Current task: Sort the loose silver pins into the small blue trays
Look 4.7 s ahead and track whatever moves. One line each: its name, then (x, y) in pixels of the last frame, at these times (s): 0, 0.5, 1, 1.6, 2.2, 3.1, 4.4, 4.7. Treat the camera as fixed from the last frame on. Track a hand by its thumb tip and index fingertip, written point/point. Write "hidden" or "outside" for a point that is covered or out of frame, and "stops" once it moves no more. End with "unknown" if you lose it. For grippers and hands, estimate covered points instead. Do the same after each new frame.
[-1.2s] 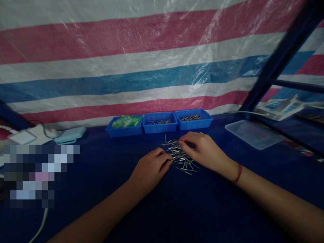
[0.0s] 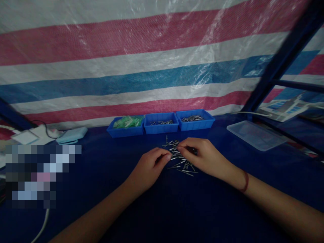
silver pin: (172, 155) (172, 153) (169, 155) (179, 130) hidden hidden hidden hidden
left hand: (170, 156)/(174, 158) (171, 154)/(174, 158) (173, 157)/(173, 157) (168, 151)/(170, 151) (173, 166)/(174, 167) (170, 156)/(171, 152) stops
right hand: (181, 150)/(177, 154) (174, 154)/(172, 156) (175, 154)/(173, 154) (188, 132)/(186, 136) (200, 125)/(198, 124) (174, 160)/(171, 163) (174, 160)/(172, 163) (174, 158)/(176, 159)

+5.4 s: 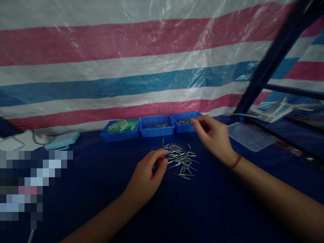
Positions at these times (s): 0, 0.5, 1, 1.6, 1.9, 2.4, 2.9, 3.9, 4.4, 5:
silver pin: hidden hidden (168, 157) (166, 158) (167, 157) (171, 153) (189, 115) hidden hidden hidden
left hand: (166, 161)/(170, 154) (170, 167)/(171, 168) (165, 159)/(166, 156) (164, 158)/(166, 156) (164, 157)/(166, 155) (163, 156)/(166, 155) (167, 159)/(167, 152) (167, 159)/(170, 162) (171, 162)/(174, 161) (164, 159)/(164, 157)
right hand: (193, 123)/(193, 127) (193, 128)/(191, 127) (170, 163)/(169, 167) (169, 162)/(165, 166) (170, 162)/(166, 165) (172, 155)/(171, 156) (193, 121)/(190, 120) (172, 156)/(169, 154) (172, 156)/(169, 157) (173, 157)/(169, 158)

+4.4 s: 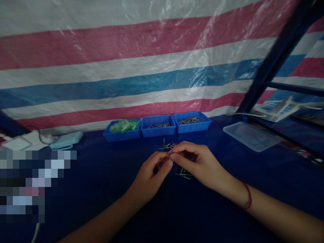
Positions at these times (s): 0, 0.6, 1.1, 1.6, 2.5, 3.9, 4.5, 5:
silver pin: (169, 156) (163, 156) (187, 114) hidden hidden hidden hidden hidden
left hand: (171, 162)/(174, 161) (164, 159)/(164, 157) (167, 160)/(166, 154) (168, 163)/(169, 159) (167, 157)/(171, 164) (166, 159)/(165, 160) (178, 176)/(179, 174) (169, 164)/(170, 168)
right hand: (172, 156)/(169, 156) (173, 157)/(169, 158) (192, 121)/(190, 122) (189, 131)/(187, 129) (172, 157)/(168, 156) (171, 160)/(168, 163) (200, 119)/(201, 115) (183, 145)/(180, 148)

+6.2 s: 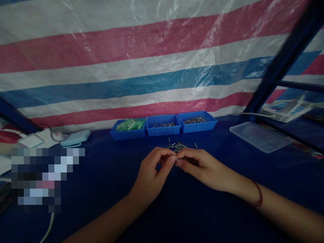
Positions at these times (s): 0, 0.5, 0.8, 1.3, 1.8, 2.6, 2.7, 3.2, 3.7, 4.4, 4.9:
silver pin: (176, 158) (177, 151) (177, 151) hidden hidden hidden hidden hidden hidden hidden hidden
left hand: (171, 158)/(174, 157) (171, 156)/(173, 154) (171, 154)/(174, 156) (186, 173)/(187, 166) (171, 154)/(173, 157) (178, 159)/(180, 161) (177, 158)/(179, 160) (177, 160)/(175, 159) (172, 155)/(171, 159) (187, 175)/(187, 175) (180, 162)/(180, 167)
right hand: (176, 162)/(173, 168) (180, 153)/(178, 152) (184, 154)/(180, 155) (203, 119)/(203, 115) (188, 146)/(182, 143) (181, 156)/(175, 155) (181, 156)/(175, 154) (180, 154)/(175, 154) (177, 159)/(177, 170) (199, 123)/(197, 126) (191, 138)/(187, 140)

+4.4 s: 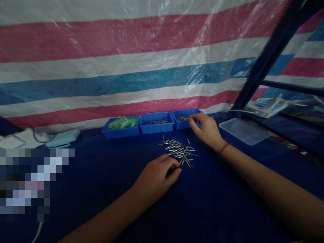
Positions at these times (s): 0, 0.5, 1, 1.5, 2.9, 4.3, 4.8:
left hand: (180, 169)/(180, 170) (173, 158)/(174, 162) (167, 150)/(168, 157) (171, 151)/(173, 156) (170, 157)/(171, 158) (166, 151)/(170, 155) (167, 153)/(167, 152)
right hand: (191, 120)/(189, 122) (184, 134)/(180, 136) (172, 150)/(168, 149) (172, 150)/(168, 150) (195, 118)/(196, 116) (173, 148)/(172, 150) (174, 151)/(172, 151)

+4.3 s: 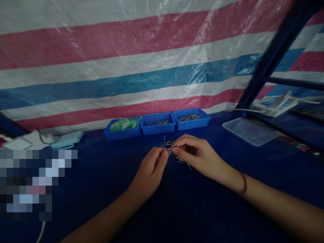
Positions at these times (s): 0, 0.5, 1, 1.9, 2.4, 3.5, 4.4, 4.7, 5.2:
silver pin: (170, 150) (167, 153) (163, 151) hidden hidden hidden hidden hidden hidden
left hand: (167, 153)/(171, 156) (168, 155)/(168, 154) (164, 152)/(161, 154) (169, 156)/(169, 157) (168, 156)/(168, 149) (164, 152)/(166, 150) (176, 163)/(180, 160) (182, 164)/(186, 157) (181, 154)/(181, 154)
right hand: (174, 150)/(173, 152) (174, 153)/(172, 153) (174, 151)/(171, 154) (183, 135)/(181, 129) (172, 154)/(166, 155) (172, 150)/(170, 148) (200, 113)/(199, 116) (196, 122)/(193, 124) (186, 134)/(181, 136)

